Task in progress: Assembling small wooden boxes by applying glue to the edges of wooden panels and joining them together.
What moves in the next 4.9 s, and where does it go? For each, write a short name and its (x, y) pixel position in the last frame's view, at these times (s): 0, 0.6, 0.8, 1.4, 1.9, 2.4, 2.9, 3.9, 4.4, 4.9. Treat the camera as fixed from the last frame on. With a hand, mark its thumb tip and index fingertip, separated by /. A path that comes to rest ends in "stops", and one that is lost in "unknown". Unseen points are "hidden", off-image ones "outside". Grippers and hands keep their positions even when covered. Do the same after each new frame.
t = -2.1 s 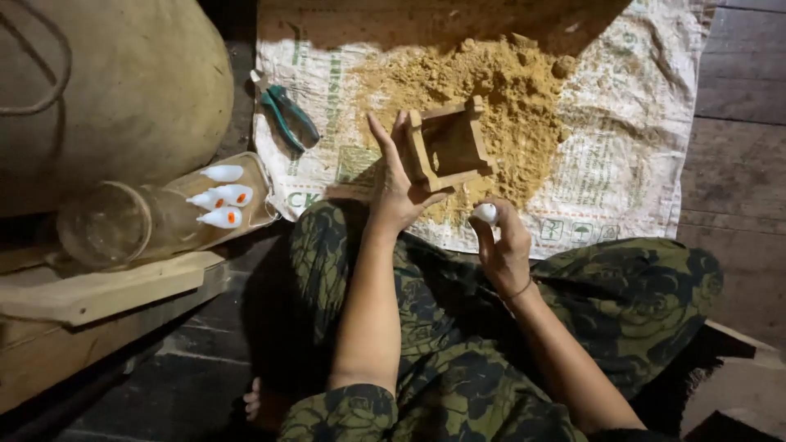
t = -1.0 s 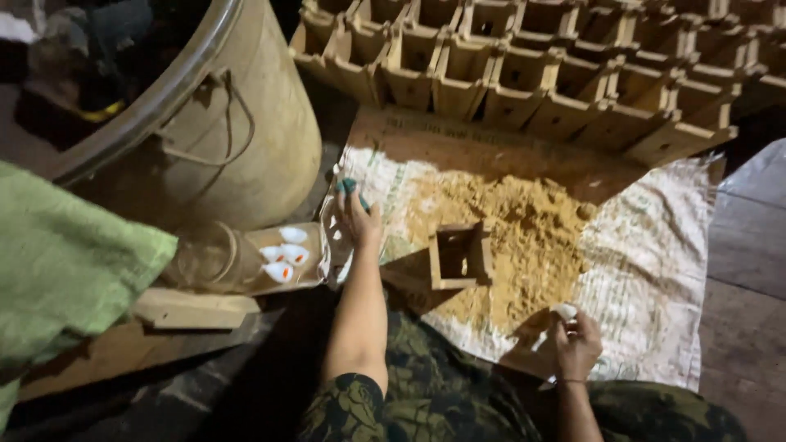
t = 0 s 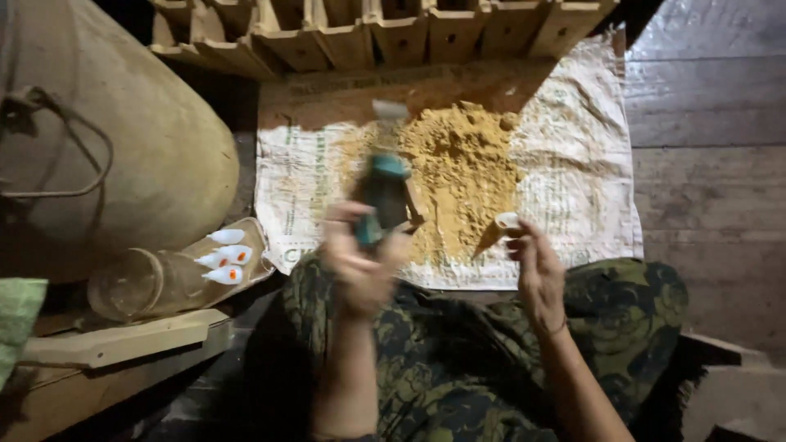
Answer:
small white glue bottle: (506, 222) (506, 222) (513, 223) (471, 250) (472, 261) stops
teal-handled cutting pliers: (384, 178) (574, 241) (562, 240) (504, 282) (501, 280) (499, 278) (502, 275) stops
left hand: (386, 231)/(353, 202) (505, 236)/(509, 202) (503, 226)/(518, 217) (471, 260)/(474, 234) (467, 261)/(480, 240) (465, 263)/(479, 245) (467, 263)/(480, 244) (469, 263)/(481, 244) (464, 260)/(477, 244) (468, 261)/(475, 243)
right hand: (528, 241)/(519, 221) (605, 235)/(567, 234) (559, 253)/(547, 231) (503, 299)/(502, 281) (501, 295)/(499, 273) (501, 293)/(500, 272) (506, 284)/(501, 271) (505, 282)/(500, 271) (488, 302)/(503, 283) (511, 293)/(499, 272)

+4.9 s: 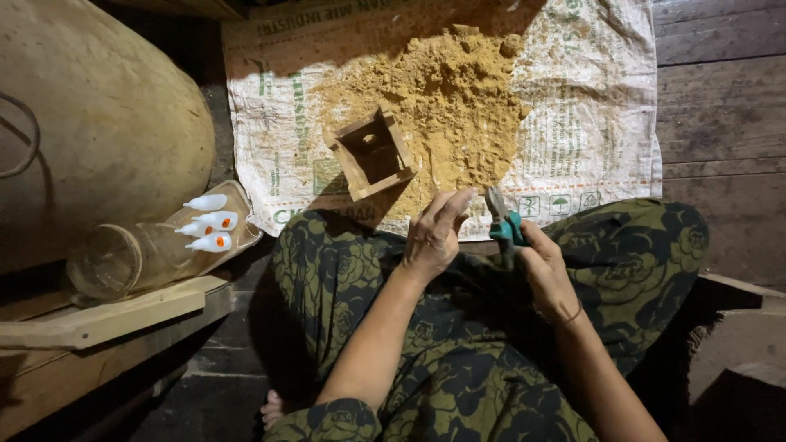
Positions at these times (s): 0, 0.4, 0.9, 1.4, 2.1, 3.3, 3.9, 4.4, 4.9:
small light-brown wooden box: (372, 155) (372, 155) (372, 155) (372, 155) (372, 155) (372, 155) (382, 152) (410, 159) (415, 160)
small white glue bottle: (464, 219) (464, 221) (465, 217) (454, 204) (461, 208) (453, 218) (500, 179) (490, 187) (489, 187)
teal-handled cutting pliers: (505, 228) (496, 232) (500, 229) (497, 227) (509, 225) (599, 143) stops
left hand: (465, 215)/(471, 195) (467, 217)/(475, 197) (466, 214)/(473, 195) (468, 207)/(462, 190) (474, 213)/(467, 197) (461, 227)/(452, 177) (404, 189)/(332, 120) (412, 189)/(369, 127) (418, 186)/(371, 125)
right hand: (512, 248)/(498, 225) (494, 248)/(497, 224) (511, 236)/(507, 223) (497, 247)/(513, 223) (507, 240)/(521, 221) (439, 224)/(446, 204) (491, 192)/(504, 170) (492, 194)/(495, 173) (494, 192)/(494, 174)

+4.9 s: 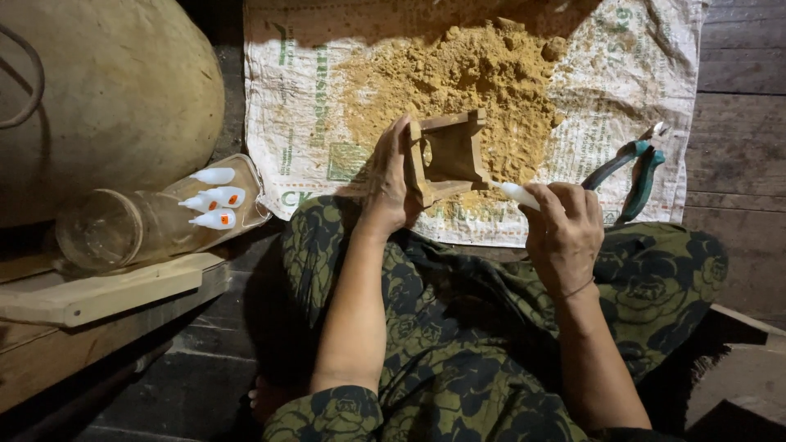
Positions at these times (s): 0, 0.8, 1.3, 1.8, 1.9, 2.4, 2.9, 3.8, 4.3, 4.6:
small light-brown wooden box: (446, 158) (448, 160) (447, 162) (448, 160) (447, 160) (456, 162) (461, 164) (460, 164) (458, 166) (462, 176)
small white glue bottle: (519, 195) (517, 196) (518, 196) (534, 146) (527, 139) (528, 139) (519, 143) (517, 143) (528, 145) (510, 155)
left hand: (442, 185)/(405, 115) (437, 183)/(410, 117) (442, 180)/(411, 121) (436, 179)/(411, 117) (436, 180)/(411, 116) (453, 203)/(412, 121) (455, 212)/(418, 121) (455, 210)/(418, 120) (456, 211)/(417, 120) (452, 215)/(431, 136)
right hand: (523, 201)/(528, 184) (523, 202)/(526, 185) (527, 202)/(531, 189) (533, 151)/(542, 137) (529, 145)/(537, 131) (527, 144)/(537, 127) (521, 151)/(530, 136) (520, 152)/(527, 138) (528, 157)/(538, 141) (512, 157)/(517, 146)

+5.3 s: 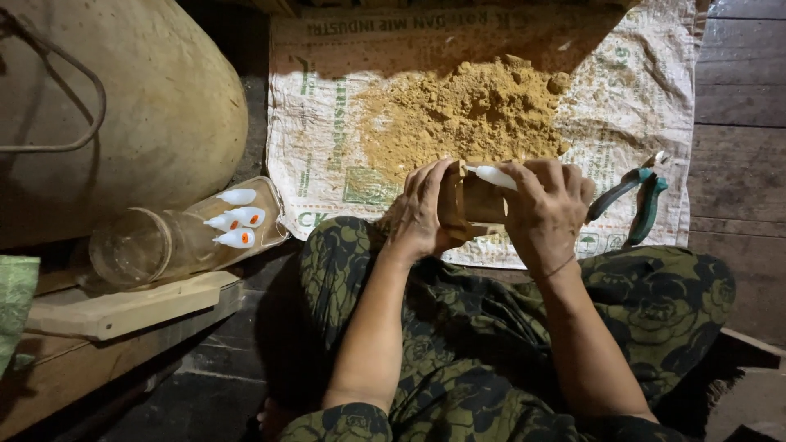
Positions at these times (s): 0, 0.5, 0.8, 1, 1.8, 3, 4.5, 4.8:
small light-brown wooden box: (473, 200) (473, 199) (473, 197) (471, 198) (478, 198) (479, 194) (423, 164) (443, 176)
small white glue bottle: (495, 177) (493, 177) (499, 178) (492, 177) (519, 216) (514, 242) (574, 200) (574, 200)
left hand: (457, 228)/(442, 165) (463, 233)/(447, 161) (457, 228)/(444, 162) (465, 233)/(449, 161) (463, 230)/(448, 160) (462, 227)/(444, 162) (427, 183)/(368, 139) (473, 202)/(421, 153)
right hand: (504, 182)/(507, 171) (498, 182)/(502, 170) (500, 181)/(507, 169) (494, 181)/(502, 169) (515, 221)/(525, 206) (518, 241)/(520, 234) (582, 223)/(623, 189) (521, 181)/(508, 171)

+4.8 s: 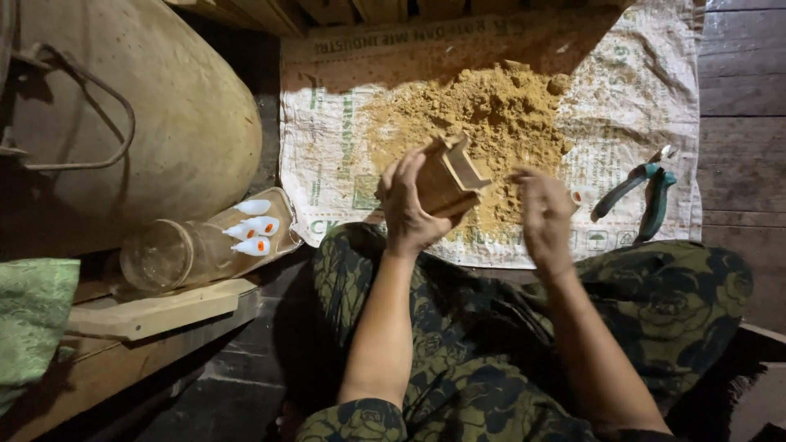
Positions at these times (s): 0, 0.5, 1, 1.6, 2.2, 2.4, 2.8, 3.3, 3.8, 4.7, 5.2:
small light-brown wooden box: (447, 179) (460, 196) (583, 144) (762, 10) outside outside outside outside stops
left hand: (476, 203)/(423, 157) (408, 170)/(386, 153) (404, 181)/(391, 163) (397, 167)/(391, 161) (405, 163)/(402, 156) (405, 166)/(406, 155) (406, 168)/(406, 160) (419, 168)/(413, 162) (411, 160)/(402, 153) (407, 165)/(398, 152) (401, 158)/(388, 152)
right hand: (523, 180)/(510, 171) (487, 192)/(484, 188) (611, 144)/(610, 139) (767, 20)/(762, 22) outside outside outside outside (678, 21)/(694, 6) outside outside

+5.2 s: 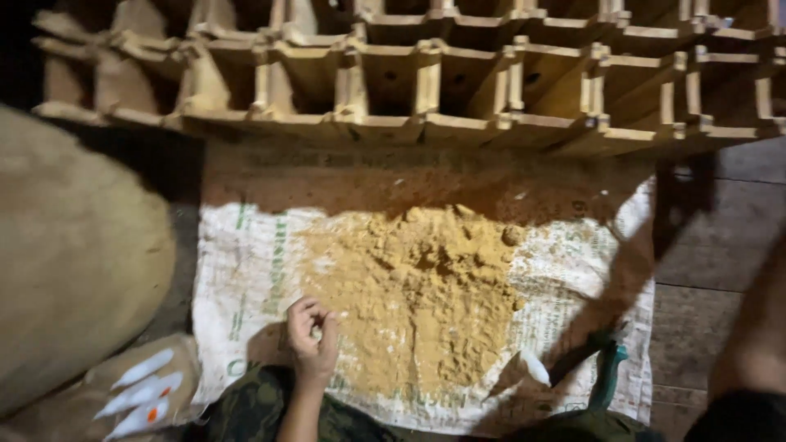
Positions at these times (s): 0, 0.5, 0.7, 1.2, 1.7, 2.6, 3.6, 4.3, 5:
reddish-brown wooden box with hole: hidden hidden (689, 282) (326, 418) (262, 356) (376, 370) (386, 346) stops
left hand: (329, 314)/(316, 303) (319, 330)/(300, 321) (310, 352)/(281, 339) (334, 440)/outside (260, 379)/(243, 373) (350, 370)/(338, 384) (366, 360)/(353, 332) (364, 358)/(350, 328) (372, 367)/(353, 330)
right hand: (752, 69)/(772, 34) (660, 167)/(683, 140) (594, 284)/(616, 260) outside (355, 382)/(336, 350) (447, 348)/(452, 341) (442, 359)/(444, 337) (461, 321)/(459, 321) (430, 364)/(438, 337)

